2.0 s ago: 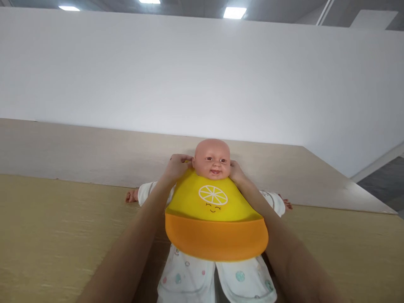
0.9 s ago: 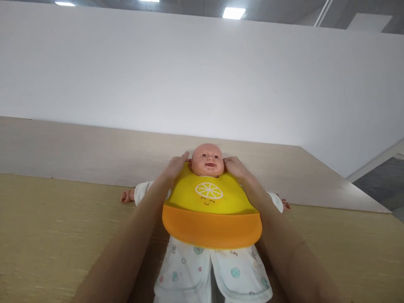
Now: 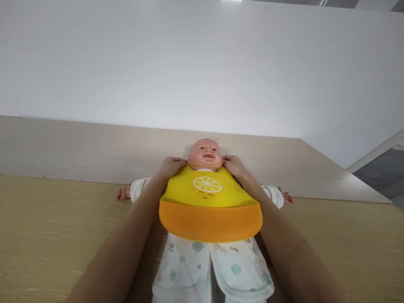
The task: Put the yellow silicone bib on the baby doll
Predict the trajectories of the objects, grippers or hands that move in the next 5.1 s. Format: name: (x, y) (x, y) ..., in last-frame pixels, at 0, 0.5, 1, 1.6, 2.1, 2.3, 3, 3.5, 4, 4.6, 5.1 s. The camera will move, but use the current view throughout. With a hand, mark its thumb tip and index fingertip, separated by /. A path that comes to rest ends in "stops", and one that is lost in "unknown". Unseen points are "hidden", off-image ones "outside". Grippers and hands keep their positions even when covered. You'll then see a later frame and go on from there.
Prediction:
left hand: (188, 165)/(189, 165) (190, 159)/(191, 164) (184, 185)/(186, 178) (181, 173)/(185, 173) (147, 209)/(155, 197) (143, 202)/(152, 192) (165, 211)/(168, 198) (167, 213)/(169, 197) (144, 198)/(149, 193) (143, 198)/(150, 192) (177, 153)/(183, 159)
right hand: (220, 164)/(217, 165) (222, 165)/(217, 165) (234, 184)/(231, 178) (236, 178)/(233, 175) (264, 213)/(260, 196) (270, 208)/(260, 195) (257, 220)/(250, 204) (255, 220)/(250, 202) (270, 208)/(265, 201) (275, 207)/(268, 196) (234, 161)/(230, 165)

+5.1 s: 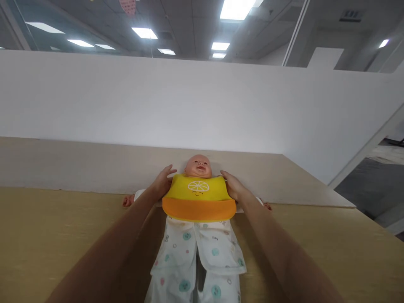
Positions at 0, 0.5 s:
right hand: (220, 172)/(217, 176) (216, 170)/(210, 172)

